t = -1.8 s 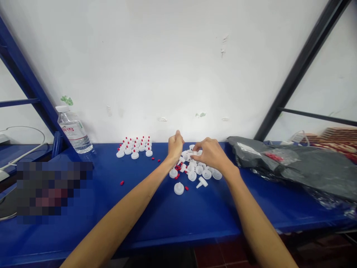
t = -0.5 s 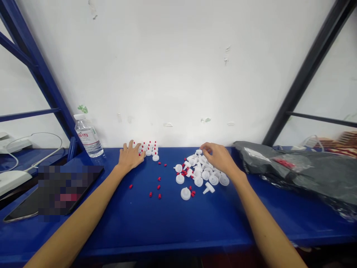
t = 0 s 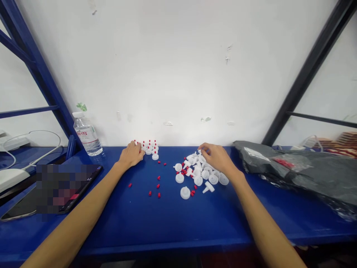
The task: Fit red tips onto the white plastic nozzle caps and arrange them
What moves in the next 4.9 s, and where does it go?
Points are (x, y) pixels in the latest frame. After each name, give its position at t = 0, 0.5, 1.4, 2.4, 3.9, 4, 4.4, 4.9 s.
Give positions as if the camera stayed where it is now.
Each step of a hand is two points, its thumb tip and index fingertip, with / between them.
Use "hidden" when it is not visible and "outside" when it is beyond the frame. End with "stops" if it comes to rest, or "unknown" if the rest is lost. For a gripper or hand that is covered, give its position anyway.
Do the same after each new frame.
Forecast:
first bunch of red-tipped white caps: (139, 153) (140, 152) hidden (206, 147) (215, 147) stops
left hand: (142, 150)/(141, 150) (141, 146)/(139, 153) (205, 139)/(210, 148) (189, 135)/(197, 143) (200, 141)/(201, 143) (204, 144)/(206, 147) (205, 141)/(209, 151) (207, 148)/(204, 154)
right hand: (203, 151)/(199, 151) (203, 150)/(198, 150) (212, 137)/(202, 140) (207, 139)/(204, 142) (221, 134)/(213, 140) (222, 134)/(215, 140) (224, 134)/(216, 140) unknown

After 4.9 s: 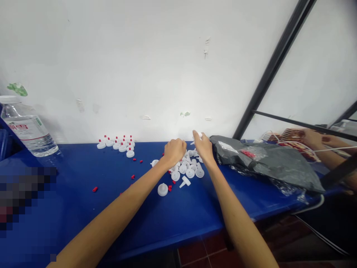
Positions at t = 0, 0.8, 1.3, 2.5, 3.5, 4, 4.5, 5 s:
second bunch of red-tipped white caps: (125, 147) (125, 147) (125, 147) (128, 147) (133, 146) (131, 147) (167, 130) (169, 132)
left hand: (185, 143)/(182, 149) (186, 143)/(188, 151) (181, 137)/(182, 144) (135, 144)/(130, 139) (135, 143)/(133, 144) (132, 143)/(130, 148) (170, 124)/(169, 127) unknown

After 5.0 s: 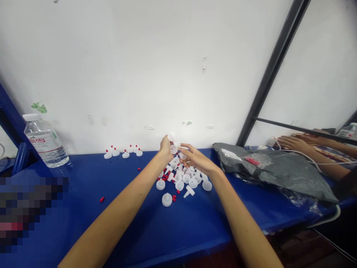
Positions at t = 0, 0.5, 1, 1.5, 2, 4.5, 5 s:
second bunch of red-tipped white caps: (172, 143) (174, 144) (176, 144) (167, 139) (177, 144) hidden (181, 157)
right hand: (179, 148)/(178, 145) (179, 151)/(181, 142) (176, 159)/(181, 143) (182, 161)/(185, 143) (185, 145)/(185, 143) (190, 140)/(189, 149) (186, 148)/(191, 156)

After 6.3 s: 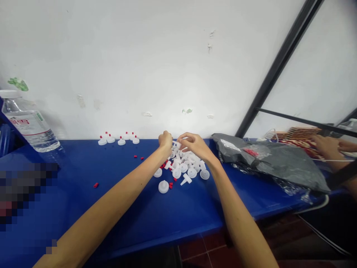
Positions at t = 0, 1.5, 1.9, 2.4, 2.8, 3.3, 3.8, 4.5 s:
right hand: (181, 141)/(178, 143) (192, 134)/(190, 141) (193, 133)/(190, 141) (193, 133)/(189, 141) (193, 133)/(190, 142) (193, 133)/(192, 143) (198, 128)/(194, 132) (183, 133)/(177, 144)

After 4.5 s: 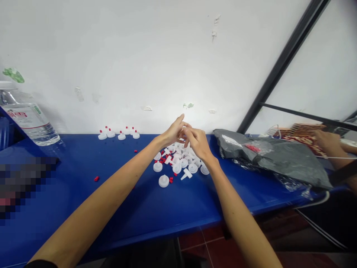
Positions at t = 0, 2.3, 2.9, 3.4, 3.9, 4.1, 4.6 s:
third bunch of red-tipped white caps: (129, 134) hidden hidden (190, 131) (199, 128) (200, 127) hidden
left hand: (184, 115)/(191, 129) (194, 123)/(194, 131) (192, 124)/(190, 135) (186, 125)/(188, 131) (186, 124)/(183, 127) (185, 123)/(182, 127) (190, 134)/(191, 138)
right hand: (183, 128)/(177, 139) (200, 120)/(186, 127) (195, 123)/(191, 131) (199, 123)/(189, 130) (208, 120)/(195, 125) (208, 119)/(198, 127) (196, 125)/(193, 134)

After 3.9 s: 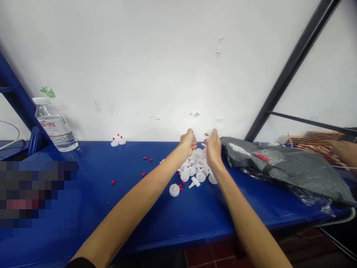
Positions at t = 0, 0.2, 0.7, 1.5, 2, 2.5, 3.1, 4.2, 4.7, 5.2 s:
small bunch of red-tipped white caps: (118, 141) (118, 141) (118, 141) (118, 141) hidden hidden hidden (195, 134) (193, 138) (198, 135)
left hand: (194, 132)/(190, 135) (193, 131)/(189, 135) (198, 141)/(198, 146) (189, 131)/(188, 139) (128, 136)/(118, 131) (123, 137)/(120, 135) (120, 137)/(118, 138) (193, 134)/(198, 131) (185, 136)/(186, 134) (191, 133)/(192, 134)
right hand: (215, 129)/(202, 133) (215, 127)/(206, 135) (204, 133)/(200, 142) (209, 131)/(199, 142) (207, 132)/(199, 144) (206, 134)/(198, 145) (206, 133)/(198, 145) (199, 131)/(188, 132) (190, 136)/(187, 136) unknown

